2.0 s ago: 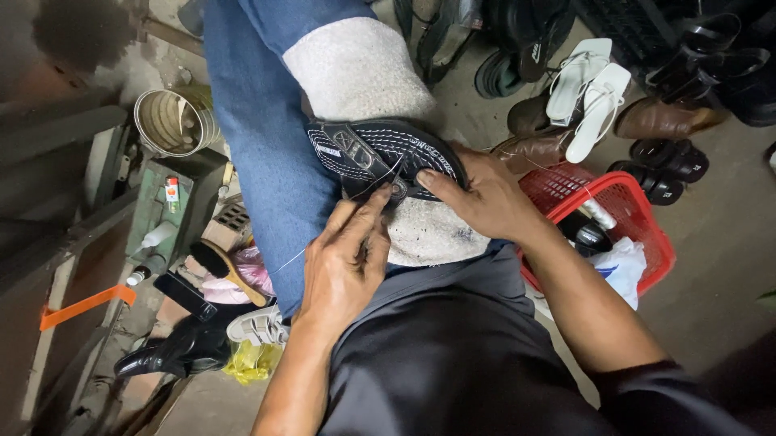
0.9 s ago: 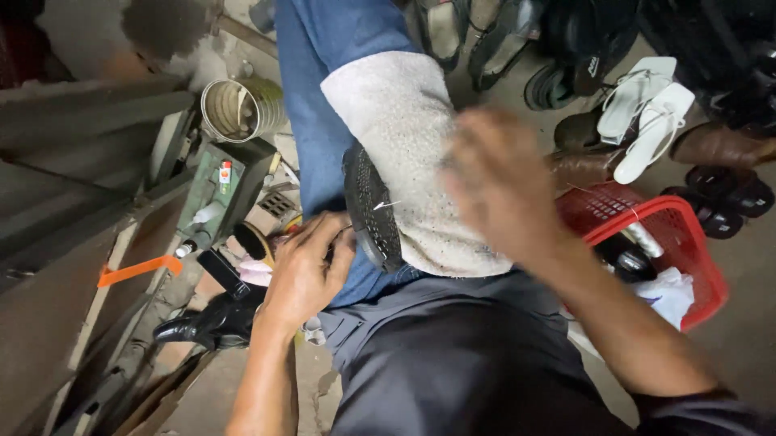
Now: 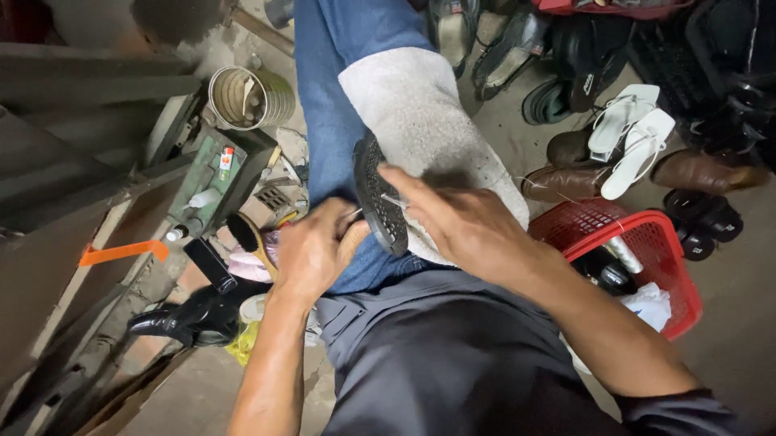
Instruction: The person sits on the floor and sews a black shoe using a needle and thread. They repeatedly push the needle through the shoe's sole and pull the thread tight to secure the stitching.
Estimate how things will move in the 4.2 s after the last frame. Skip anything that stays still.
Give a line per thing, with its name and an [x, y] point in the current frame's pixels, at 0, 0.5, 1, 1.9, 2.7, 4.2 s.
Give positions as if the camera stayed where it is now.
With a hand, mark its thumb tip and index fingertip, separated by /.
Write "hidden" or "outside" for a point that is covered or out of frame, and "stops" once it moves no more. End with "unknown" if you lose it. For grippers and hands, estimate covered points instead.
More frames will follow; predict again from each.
black sandal with white stitching: [378, 196] [370, 199] [403, 180] [407, 180] [383, 189] [436, 156]
sewing awl needle: [350, 219] [335, 236] [369, 208] [365, 251] [234, 340] [440, 205]
white thread: [393, 201] [358, 211] [384, 195] [394, 210] [364, 221] [359, 248]
left hand: [374, 226]/[355, 215] [354, 228]/[346, 246] [385, 195]/[389, 185] [384, 254]/[380, 256] [242, 327]/[241, 339] [445, 204]/[461, 175]
right hand: [419, 214]/[384, 168] [444, 229]/[426, 244] [422, 210]/[423, 166] [419, 219]/[448, 212] [381, 257]/[383, 177] [495, 194]/[504, 208]

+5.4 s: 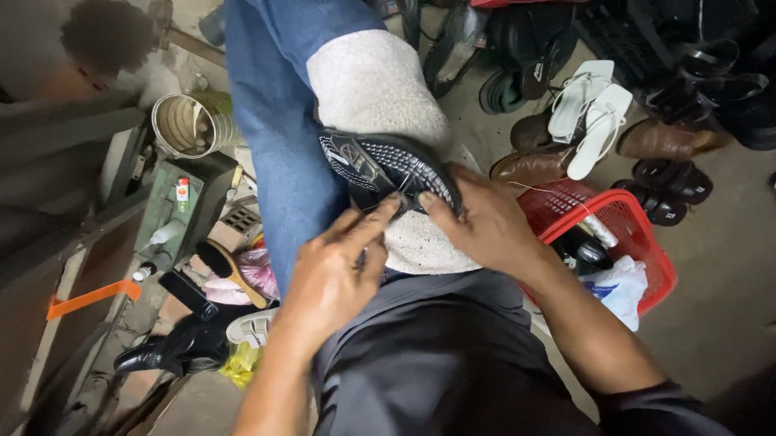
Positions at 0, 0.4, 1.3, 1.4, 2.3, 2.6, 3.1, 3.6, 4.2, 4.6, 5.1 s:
black sandal with white stitching: [390, 170] [365, 201] [336, 214] [342, 212] [332, 231] [335, 218] [365, 197] [368, 193] [366, 194] [368, 193] [355, 195]
sewing awl needle: [373, 236] [353, 238] [315, 241] [322, 234] [300, 256] [305, 264] [333, 228] [350, 252] [301, 332] [227, 421] [305, 265]
white thread: [403, 188] [386, 199] [347, 226] [356, 221] [322, 239] [332, 234] [353, 210] [367, 219] [350, 253] [339, 224] [337, 226]
left hand: [372, 242]/[404, 205] [355, 246]/[384, 220] [328, 241]/[326, 234] [339, 242]/[332, 231] [319, 245]/[314, 268] [322, 252]/[323, 273] [346, 220]/[336, 193] [365, 236]/[359, 257] [335, 335]/[328, 350] [254, 422]/[236, 414] [326, 251]/[306, 223]
right hand: [422, 195]/[435, 197] [385, 234]/[396, 218] [385, 254]/[369, 256] [374, 234]/[357, 230] [395, 262]/[380, 274] [342, 278]/[334, 209] [396, 215]/[406, 214] [402, 209]/[411, 211] [396, 218]/[414, 219] [405, 221]/[423, 218] [478, 179]/[455, 198]

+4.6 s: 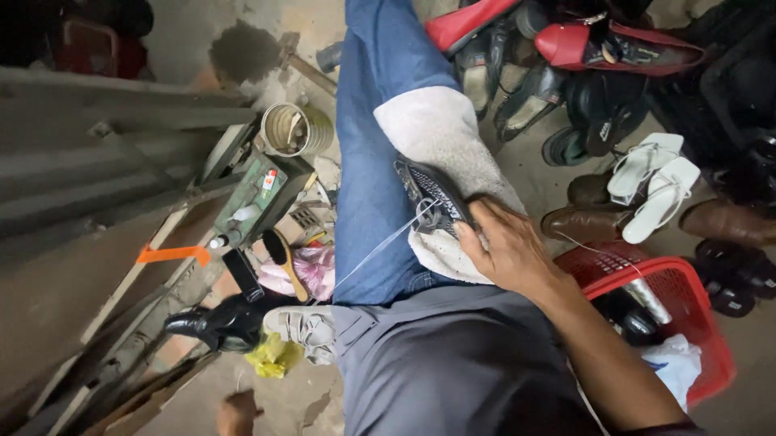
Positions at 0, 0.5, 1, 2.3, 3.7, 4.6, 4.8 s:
black sandal with white stitching: [433, 197] [422, 197] [433, 199] [454, 176] [420, 194] [398, 196] [400, 197]
sewing awl needle: [242, 402] [365, 249] [422, 242] [436, 204] hidden [374, 212] [378, 211]
white thread: [386, 242] [403, 216] [373, 263] [403, 220] hidden [406, 199] [411, 202]
left hand: [266, 411]/[252, 398] [385, 241]/[374, 212] [434, 238]/[447, 212] [442, 225]/[462, 198] [407, 229]/[432, 214] [382, 209]/[382, 210] [388, 215]/[385, 210]
right hand: [462, 227]/[478, 229] [538, 193]/[515, 205] [466, 243]/[498, 251] [493, 203]/[491, 216] [427, 223]/[446, 220] [425, 215]/[419, 211] [437, 212]/[422, 206]

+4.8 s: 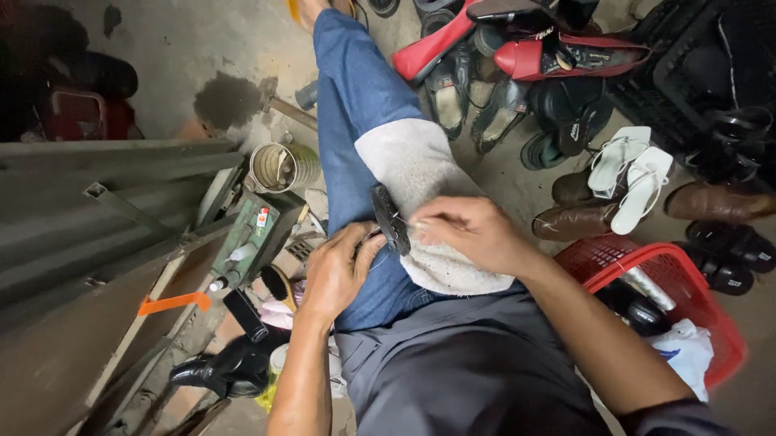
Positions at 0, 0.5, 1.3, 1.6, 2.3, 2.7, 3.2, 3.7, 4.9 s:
black sandal with white stitching: [389, 219] [392, 220] [389, 221] [399, 217] [402, 214] [396, 211] [402, 208] [413, 203] [406, 211]
sewing awl needle: [370, 235] [336, 255] [360, 235] [386, 269] [324, 314] [279, 409] [380, 241] [398, 243] [391, 254]
white thread: [400, 223] [365, 233] [382, 222] [399, 242] [372, 256] [388, 234] [393, 233] [357, 267] [417, 231]
left hand: [380, 238]/[377, 234] [365, 251]/[336, 267] [377, 224]/[377, 213] [401, 258]/[402, 274] [344, 303]/[340, 311] [286, 398]/[283, 408] [404, 244]/[395, 219] [416, 227]/[420, 220] [400, 242]/[412, 230]
right hand: [426, 229]/[411, 225] [419, 226]/[400, 197] [392, 246]/[398, 195] [408, 231]/[431, 228] [416, 245]/[450, 239] [525, 156]/[508, 167] [425, 242]/[438, 231] [445, 230]/[465, 230] [427, 244]/[443, 234]

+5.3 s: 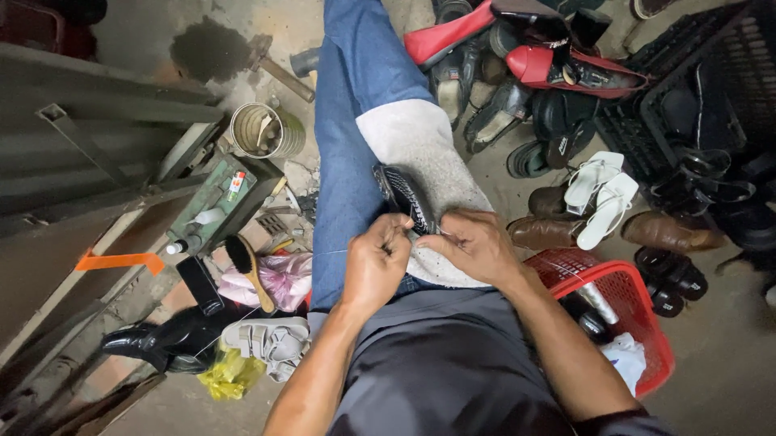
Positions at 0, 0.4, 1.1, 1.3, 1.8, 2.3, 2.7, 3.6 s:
black sandal with white stitching: [406, 199] [434, 179] [437, 175] [430, 182] [413, 194] [411, 199] [381, 204] [384, 205]
sewing awl needle: [388, 246] [409, 201] [425, 195] [418, 199] [397, 204] [377, 210] [362, 214] [364, 219]
white thread: [410, 230] [385, 213] [388, 209] [423, 191] [411, 195] [400, 198] [391, 200] [393, 205]
left hand: [400, 236]/[412, 224] [401, 222]/[409, 200] [430, 217]/[448, 196] [409, 225]/[438, 205] [394, 230]/[414, 215] [399, 232]/[418, 214] [352, 227]/[366, 216] [378, 229]/[359, 227]
right hand: [422, 235]/[461, 245] [473, 194]/[476, 210] [473, 188]/[471, 213] [451, 198]/[455, 210] [424, 216]/[441, 218] [422, 218]/[433, 221] [498, 176]/[506, 165] [409, 215]/[396, 202]

